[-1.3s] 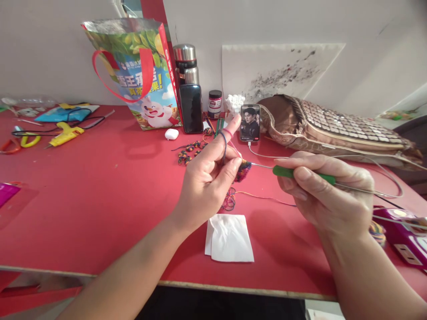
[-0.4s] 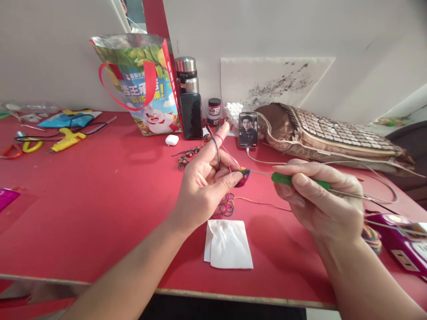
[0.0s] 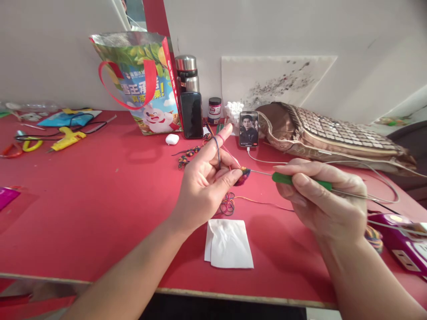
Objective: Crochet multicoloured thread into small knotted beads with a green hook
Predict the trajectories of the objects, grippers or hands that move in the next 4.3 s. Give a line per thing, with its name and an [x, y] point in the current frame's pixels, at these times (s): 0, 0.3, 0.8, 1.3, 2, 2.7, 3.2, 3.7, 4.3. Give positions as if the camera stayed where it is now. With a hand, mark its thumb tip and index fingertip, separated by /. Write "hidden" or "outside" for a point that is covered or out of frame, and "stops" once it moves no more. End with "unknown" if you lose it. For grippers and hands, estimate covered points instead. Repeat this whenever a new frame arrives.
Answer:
green-handled crochet hook: [300, 181] [299, 182] [298, 181] [280, 176] [273, 178] [259, 174] [271, 183] [275, 180] [270, 177]
multicoloured crochet piece with thread: [242, 176] [241, 175] [244, 178] [253, 177] [248, 176] [240, 171] [240, 173] [248, 173] [241, 173]
left hand: [245, 169]/[245, 130] [244, 169]/[243, 131] [246, 167]/[241, 136] [253, 169]/[240, 144] [254, 172]/[237, 143] [247, 165]/[227, 138] [246, 166]/[234, 137] [251, 169]/[234, 145] [247, 164]/[230, 141]
right hand: [291, 176]/[288, 169] [290, 176]/[289, 170] [293, 171]/[285, 168] [280, 166]/[271, 160] [274, 171]/[260, 167] [262, 167]/[250, 163] [270, 186]/[260, 172] [268, 179]/[263, 163] [268, 174]/[256, 164]

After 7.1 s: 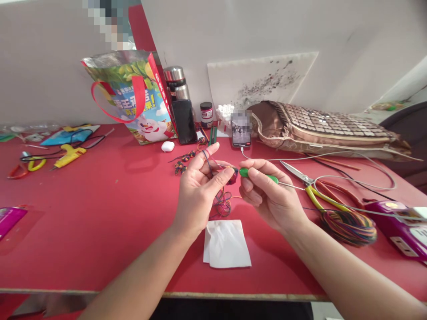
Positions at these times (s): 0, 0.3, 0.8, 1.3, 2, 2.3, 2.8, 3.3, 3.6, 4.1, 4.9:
green-handled crochet hook: [258, 176] [255, 176] [252, 186] [252, 183] [253, 179] [254, 178] [253, 179] [255, 178] [254, 177] [254, 179] [257, 177]
multicoloured crochet piece with thread: [232, 175] [232, 177] [230, 176] [229, 177] [227, 173] [227, 171] [231, 178] [231, 176] [231, 176] [229, 177] [223, 174]
left hand: [235, 168]/[220, 146] [235, 169]/[220, 142] [232, 170]/[217, 141] [232, 171]/[213, 140] [229, 168]/[211, 143] [230, 167]/[216, 143] [232, 171]/[220, 140] [232, 168]/[219, 140] [233, 169]/[219, 141] [230, 170]/[218, 145] [225, 167]/[211, 144]
right hand: [248, 170]/[244, 167] [253, 170]/[240, 167] [240, 182]/[232, 170] [247, 181]/[237, 166] [248, 174]/[237, 166] [249, 172]/[239, 164] [249, 174]/[238, 168] [251, 172]/[240, 166] [251, 172]/[241, 163] [250, 174]/[240, 166] [253, 171]/[243, 164]

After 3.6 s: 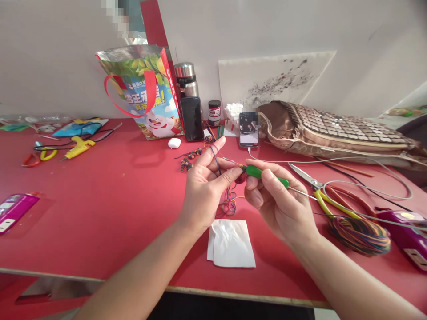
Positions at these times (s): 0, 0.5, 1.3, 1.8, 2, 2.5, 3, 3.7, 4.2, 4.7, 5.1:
green-handled crochet hook: [266, 177] [265, 178] [269, 177] [270, 177] [271, 179] [272, 182] [271, 182] [265, 184] [264, 187] [273, 181] [270, 186]
multicoloured crochet piece with thread: [241, 174] [238, 176] [232, 172] [230, 171] [230, 171] [229, 171] [231, 171] [241, 179] stops
left hand: [243, 168]/[229, 139] [240, 169]/[228, 143] [236, 165]/[220, 141] [234, 164]/[218, 140] [234, 162]/[218, 137] [234, 162]/[215, 137] [237, 162]/[214, 135] [249, 170]/[214, 135] [246, 169]/[214, 135] [250, 173]/[223, 128] [250, 173]/[222, 134]
right hand: [263, 171]/[252, 162] [262, 173]/[251, 164] [266, 171]/[254, 163] [266, 171]/[256, 164] [266, 172]/[257, 165] [264, 178]/[253, 167] [262, 180]/[253, 168] [255, 182]/[244, 169] [258, 186]/[248, 169] [266, 179]/[254, 165] [261, 183]/[252, 168]

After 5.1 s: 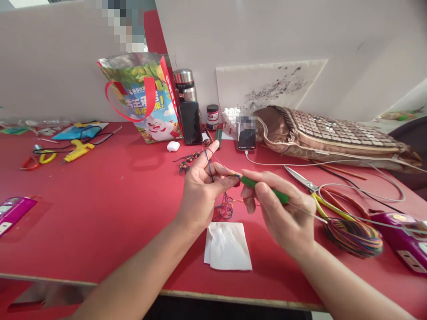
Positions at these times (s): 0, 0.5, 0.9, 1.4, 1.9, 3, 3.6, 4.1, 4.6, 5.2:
green-handled crochet hook: [264, 189] [280, 180] [286, 178] [281, 177] [282, 173] [281, 177] [279, 179] [276, 179] [274, 181] [275, 186]
multicoloured crochet piece with thread: [237, 180] [245, 172] [248, 171] [246, 172] [248, 172] [248, 177] [246, 178] [245, 178] [243, 178] [244, 182]
left hand: [245, 176]/[219, 138] [256, 167]/[235, 132] [254, 165]/[233, 137] [250, 167]/[230, 139] [254, 167]/[231, 139] [251, 166]/[228, 140] [247, 168]/[224, 139] [246, 169]/[221, 142] [243, 171]/[222, 145] [241, 169]/[224, 142]
right hand: [256, 186]/[246, 171] [270, 176]/[261, 161] [268, 170]/[258, 165] [266, 168]/[256, 170] [269, 164]/[261, 168] [270, 169]/[258, 171] [269, 170]/[257, 169] [267, 169]/[256, 176] [264, 171]/[251, 170] [263, 175]/[245, 175]

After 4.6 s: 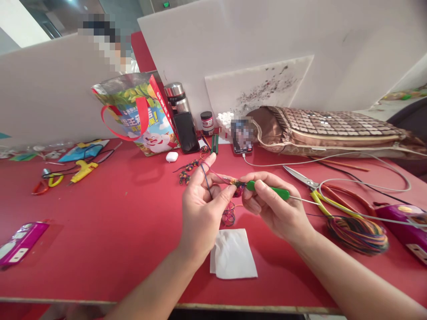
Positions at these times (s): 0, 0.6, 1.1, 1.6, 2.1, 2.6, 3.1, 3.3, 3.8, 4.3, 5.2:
green-handled crochet hook: [267, 190] [268, 195] [269, 191] [268, 193] [269, 194] [266, 197] [267, 195] [267, 196] [270, 192] [258, 193] [248, 194]
multicoloured crochet piece with thread: [238, 188] [239, 193] [241, 195] [239, 196] [241, 201] [240, 200] [240, 198] [240, 199] [241, 192] [235, 188] [228, 189]
left hand: [237, 182]/[216, 156] [235, 180]/[217, 154] [235, 180]/[218, 156] [234, 181]/[216, 156] [235, 185]/[218, 158] [236, 187]/[219, 159] [238, 184]/[221, 157] [237, 186]/[224, 161] [235, 179]/[217, 157] stops
right hand: [256, 182]/[244, 181] [256, 185]/[240, 185] [257, 179]/[246, 187] [254, 183]/[240, 186] [256, 184]/[245, 190] [254, 187]/[243, 192] [253, 186]/[244, 189] [254, 187]/[245, 192] [258, 182]/[249, 186] [242, 188]/[237, 182] [238, 190]/[231, 186]

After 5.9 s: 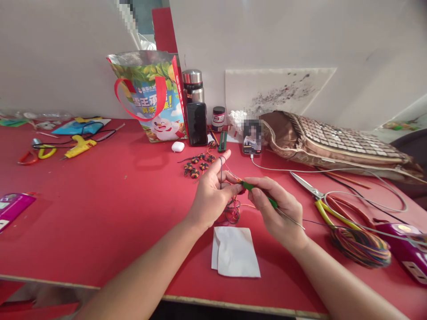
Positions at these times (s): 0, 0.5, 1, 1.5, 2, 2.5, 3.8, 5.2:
multicoloured crochet piece with thread: [240, 187] [239, 183] [236, 183] [237, 188] [232, 183] [230, 182] [225, 177] [221, 175]
left hand: [255, 186]/[234, 150] [249, 181]/[229, 148] [244, 178]/[224, 150] [250, 180]/[226, 149] [238, 177]/[220, 149] [236, 175]/[218, 150] [230, 172]/[212, 146] [224, 171]/[216, 144]

